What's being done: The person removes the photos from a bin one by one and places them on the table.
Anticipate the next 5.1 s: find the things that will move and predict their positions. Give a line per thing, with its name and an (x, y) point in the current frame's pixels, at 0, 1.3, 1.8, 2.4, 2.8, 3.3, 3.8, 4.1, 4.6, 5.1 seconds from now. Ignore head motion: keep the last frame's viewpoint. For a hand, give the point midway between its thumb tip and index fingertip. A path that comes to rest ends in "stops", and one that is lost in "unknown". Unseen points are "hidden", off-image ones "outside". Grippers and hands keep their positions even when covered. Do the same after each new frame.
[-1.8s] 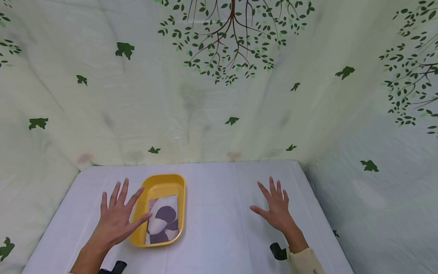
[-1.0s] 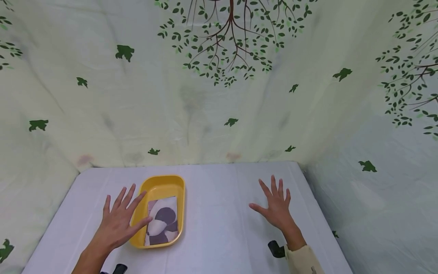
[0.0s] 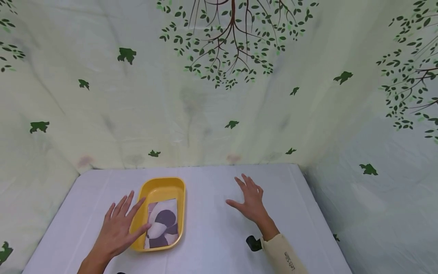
left hand: (142, 211) (134, 226) stops
right hand: (225, 189) (152, 206) (146, 205) (151, 206) stops

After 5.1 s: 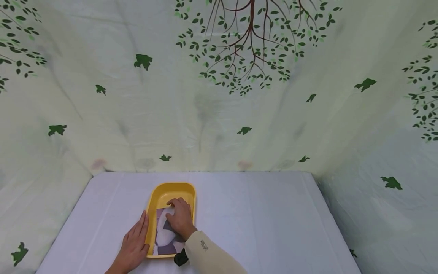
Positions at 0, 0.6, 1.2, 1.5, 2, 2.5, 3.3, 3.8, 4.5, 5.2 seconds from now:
photo with gray and white rounded shapes: (170, 231) (169, 230) (189, 198) (215, 191) (221, 204) (217, 207) stops
right hand: (162, 209) (160, 210) (190, 178) (214, 172) (217, 186) (212, 191) (205, 188) (165, 206) (158, 212) (160, 213)

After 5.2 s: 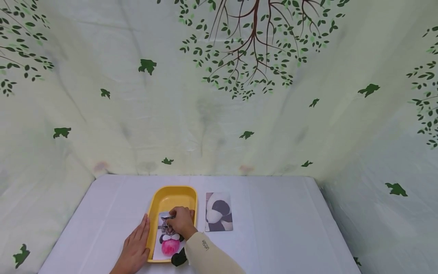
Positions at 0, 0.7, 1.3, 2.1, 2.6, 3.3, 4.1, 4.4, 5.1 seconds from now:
photo of tabby cat with pink ball: (171, 235) (170, 235) (169, 235) (170, 235) (188, 206) (244, 202) (247, 211) stops
right hand: (161, 217) (160, 214) (160, 215) (161, 214) (189, 187) (239, 184) (239, 194) (239, 193) (205, 193)

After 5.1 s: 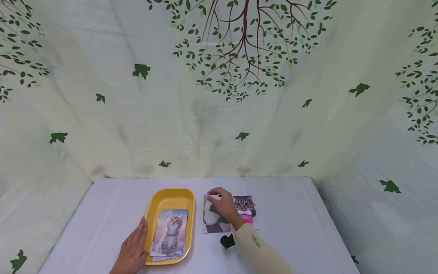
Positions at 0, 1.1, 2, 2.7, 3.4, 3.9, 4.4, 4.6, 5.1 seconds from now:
photo of kitten on pastel background: (170, 233) (169, 233) (167, 237) (166, 239) (165, 239) (166, 236) (175, 218) (184, 211) (226, 207)
right hand: (201, 195) (159, 212) (161, 215) (159, 214) (157, 218) (160, 212) (174, 193) (185, 185) (224, 184)

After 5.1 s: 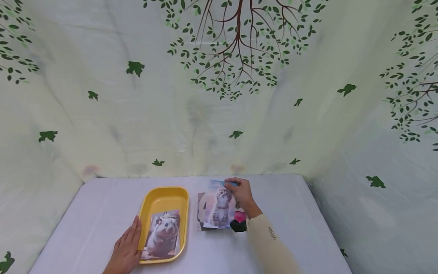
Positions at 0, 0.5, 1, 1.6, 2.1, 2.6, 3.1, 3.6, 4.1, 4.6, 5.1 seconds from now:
photo of kitten on pastel background: (220, 205) (258, 211) (269, 215) stops
right hand: (218, 182) (252, 190) (260, 195) (261, 194) (244, 190) (198, 204) (164, 213) (148, 218) (152, 217) stops

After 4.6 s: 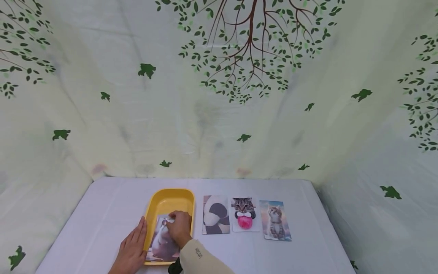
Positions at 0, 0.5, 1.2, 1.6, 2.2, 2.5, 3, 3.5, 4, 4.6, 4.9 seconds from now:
photo of white hamster: (166, 238) (166, 238) (164, 241) (164, 241) (168, 235) (175, 227) (211, 230) (219, 249) (218, 258) stops
right hand: (161, 219) (160, 220) (157, 220) (156, 221) (166, 213) (178, 204) (209, 208) (215, 226) (210, 235) stops

